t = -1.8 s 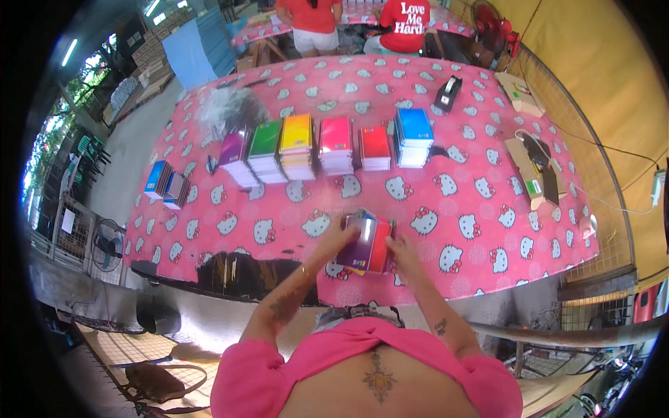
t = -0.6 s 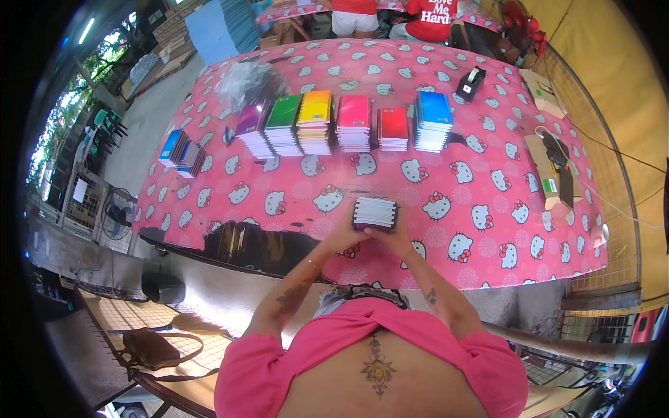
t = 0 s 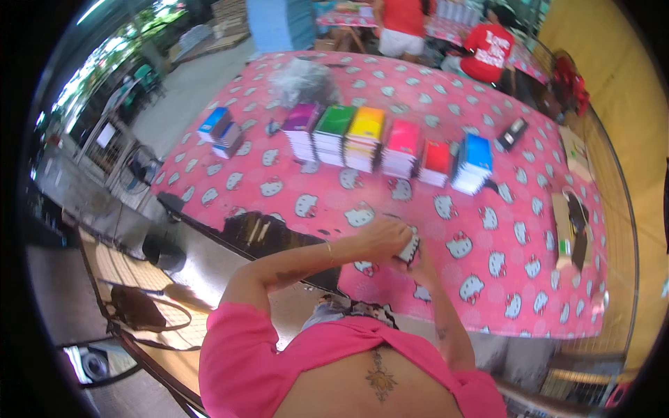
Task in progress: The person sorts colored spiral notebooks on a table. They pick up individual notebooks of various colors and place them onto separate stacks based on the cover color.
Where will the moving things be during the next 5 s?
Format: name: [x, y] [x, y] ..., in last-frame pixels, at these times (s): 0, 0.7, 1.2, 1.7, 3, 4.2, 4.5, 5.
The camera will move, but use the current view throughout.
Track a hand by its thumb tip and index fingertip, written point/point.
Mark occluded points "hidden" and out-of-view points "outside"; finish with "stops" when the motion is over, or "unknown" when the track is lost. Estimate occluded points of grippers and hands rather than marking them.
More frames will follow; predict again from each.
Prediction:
bundle of spiral notebooks with blue and purple outer covers: [403, 245] [257, 183] [208, 123] [213, 114] [209, 109] stops
blue spiral notebook: [478, 152] [478, 152] [478, 152] [478, 152] [491, 154] [396, 253] [394, 252] [401, 256]
left hand: [400, 265]/[404, 235] [254, 194]/[264, 191] [197, 121]/[202, 128] [204, 115]/[209, 119] [446, 208]/[453, 181] [389, 255]/[379, 251] [383, 245]/[374, 239] [394, 257]/[391, 235]
right hand: [395, 265]/[410, 236] [294, 196]/[305, 180] [225, 121]/[230, 123] [219, 111]/[240, 112] [498, 162]/[506, 161] [406, 254]/[413, 242] [408, 254]/[414, 243] [411, 251]/[420, 240]

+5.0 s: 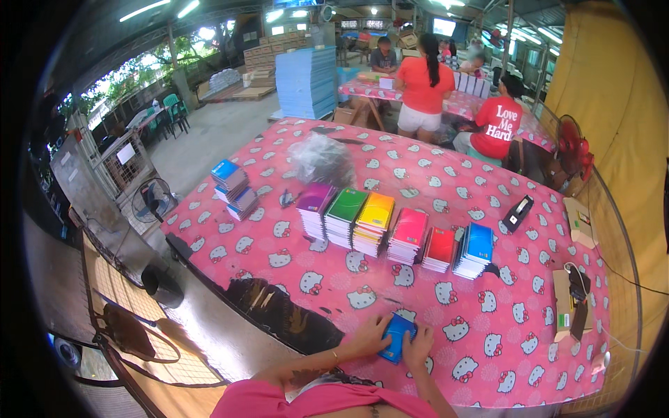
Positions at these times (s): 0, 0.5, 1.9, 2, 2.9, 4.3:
pink spiral notebook: [410, 227] [410, 227] [410, 227] [411, 226] [405, 330] [367, 340]
left hand: [390, 337]/[389, 317] [397, 351]/[401, 330] [359, 224]/[356, 211] [366, 229]/[365, 214] [395, 325]/[398, 321] [376, 284]/[377, 264]
right hand: [407, 333]/[417, 322] [410, 332]/[416, 324] [409, 252]/[424, 239] [414, 238]/[429, 231] [439, 293]/[442, 277] [441, 265]/[445, 253]

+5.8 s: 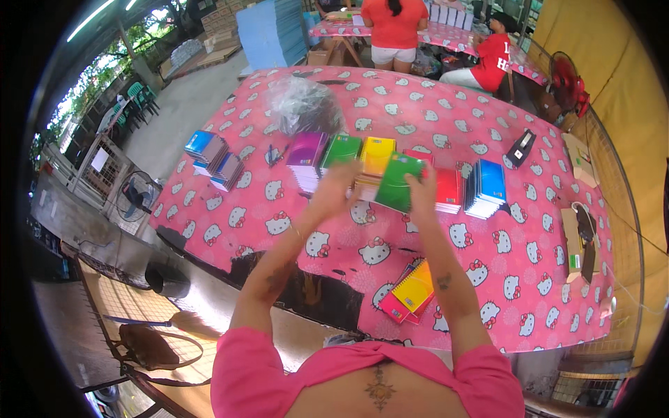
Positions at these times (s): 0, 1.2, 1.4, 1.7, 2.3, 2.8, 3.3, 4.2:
green spiral notebook: [400, 182] [410, 295] [410, 295] [410, 295] hidden hidden hidden hidden
yellow spiral notebook: [377, 156] [370, 157] [387, 154] [428, 247] [430, 300] hidden hidden hidden
purple spiral notebook: [307, 148] [299, 151] [301, 150] [331, 184] [414, 296] [385, 301] [372, 311] hidden
left hand: [361, 187]/[368, 172] [318, 166]/[315, 149] [295, 166]/[301, 161] [310, 174]/[308, 164] [406, 294]/[404, 272] [379, 297]/[382, 270] [372, 316]/[376, 274] [353, 342]/[368, 321]
right hand: [407, 175]/[422, 161] [375, 165]/[388, 155] [392, 159]/[404, 143] [434, 262]/[446, 234] [433, 289]/[436, 277] [389, 303]/[414, 272] [371, 307]/[393, 286] [385, 297]/[362, 303]

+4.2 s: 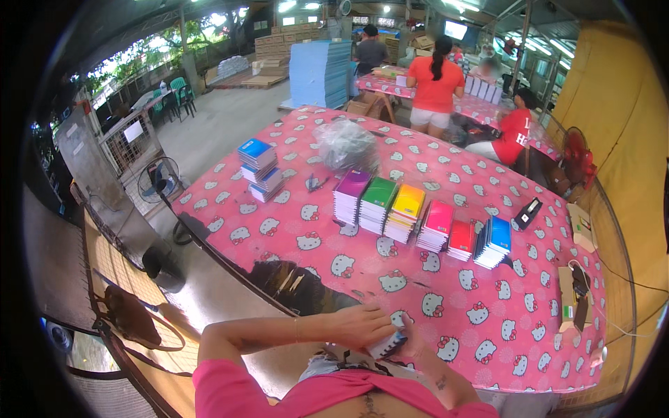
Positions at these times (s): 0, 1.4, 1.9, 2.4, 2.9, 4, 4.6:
blue spiral notebook: hidden [247, 131] [255, 140] [259, 139] [246, 140] stops
blue spiral notebook: [500, 233] [500, 233] [500, 233] [500, 233] [500, 233] [424, 326] [447, 302]
red spiral notebook: [462, 236] [462, 236] [462, 236] [462, 236] [462, 236] [460, 235] [450, 290]
left hand: [369, 350]/[391, 329] [237, 136]/[241, 142] [246, 142]/[248, 147] [243, 141]/[252, 149] [380, 230]/[377, 209] [411, 326]/[405, 306] [442, 291]/[444, 271]
right hand: [402, 319]/[378, 324] [321, 283]/[323, 279] [321, 283]/[322, 279] [326, 283]/[327, 280] [468, 267]/[479, 257] [457, 246]/[469, 240] [463, 281]/[466, 264]

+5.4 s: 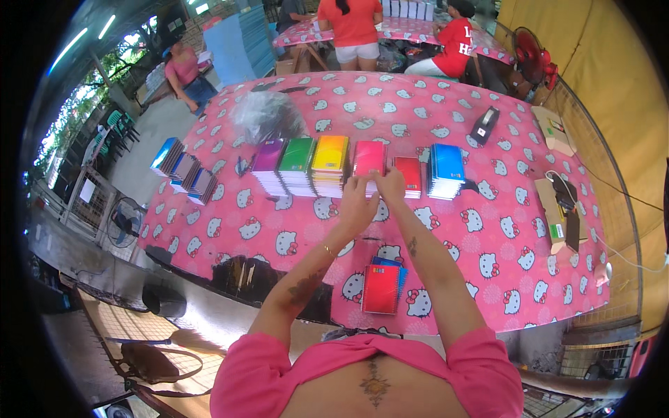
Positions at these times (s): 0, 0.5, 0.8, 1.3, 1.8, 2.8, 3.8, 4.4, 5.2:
pink spiral notebook: [368, 159] [387, 287] [379, 292] [379, 292] [379, 292] [379, 292] hidden hidden hidden
yellow spiral notebook: [330, 153] [330, 153] [330, 153] [330, 154] [365, 254] [372, 291] stops
green spiral notebook: [297, 155] [297, 155] [297, 155] [297, 155] [297, 155] [297, 155] [396, 286] [402, 283] [358, 303]
purple spiral notebook: [268, 156] [268, 156] [268, 156] [268, 156] [268, 156] [268, 156] [373, 288] [339, 266] [332, 259]
left hand: [377, 194]/[371, 174] [380, 291]/[380, 279] [356, 248]/[344, 225] [294, 194]/[286, 180] [358, 265]/[358, 250] [266, 179]/[264, 162] [384, 270]/[374, 257] [331, 254]/[333, 249] [319, 253]/[324, 242]
right hand: [372, 174]/[389, 168] [393, 264]/[386, 242] [376, 215]/[379, 203] [335, 161]/[349, 149] [372, 249]/[355, 223] [287, 183]/[283, 164] [414, 274]/[417, 262] [419, 273]/[422, 263] [366, 294]/[355, 291]

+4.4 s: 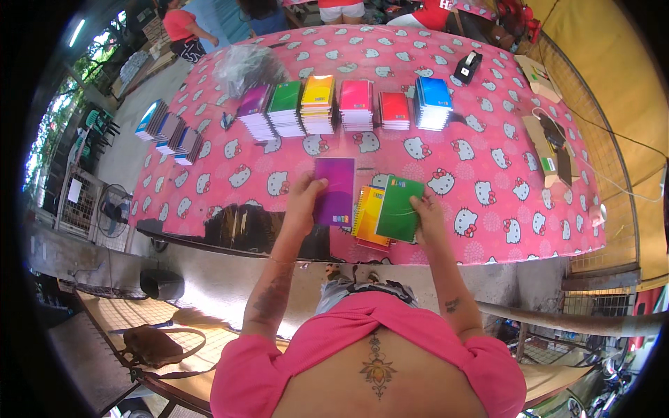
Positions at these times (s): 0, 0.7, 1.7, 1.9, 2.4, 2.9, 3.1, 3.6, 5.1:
blue spiral notebook: [387, 193] [387, 193] [384, 188] [389, 196] [377, 212] [392, 220] [393, 214] [359, 218] [171, 188]
yellow spiral notebook: [369, 216] [369, 216] [380, 196] hidden hidden hidden hidden hidden hidden
green spiral notebook: [399, 209] [357, 234] [382, 204] hidden hidden hidden hidden hidden hidden
purple spiral notebook: [333, 192] [326, 183] [375, 235] [380, 224] [374, 228] hidden hidden hidden hidden
left hand: [324, 179]/[326, 175] [313, 177]/[317, 166] [374, 212]/[373, 205] [376, 229]/[369, 201] [373, 234]/[366, 199] [392, 243]/[396, 193] [391, 239]/[392, 194] [355, 236]/[350, 202] [168, 200]/[170, 199]
right hand: [416, 196]/[417, 188] [364, 224]/[352, 222] [380, 210]/[388, 198] [380, 224]/[399, 195] [369, 234]/[384, 207] [378, 229]/[385, 199] [379, 234]/[385, 203] [370, 219]/[355, 219] [280, 184]/[285, 180]

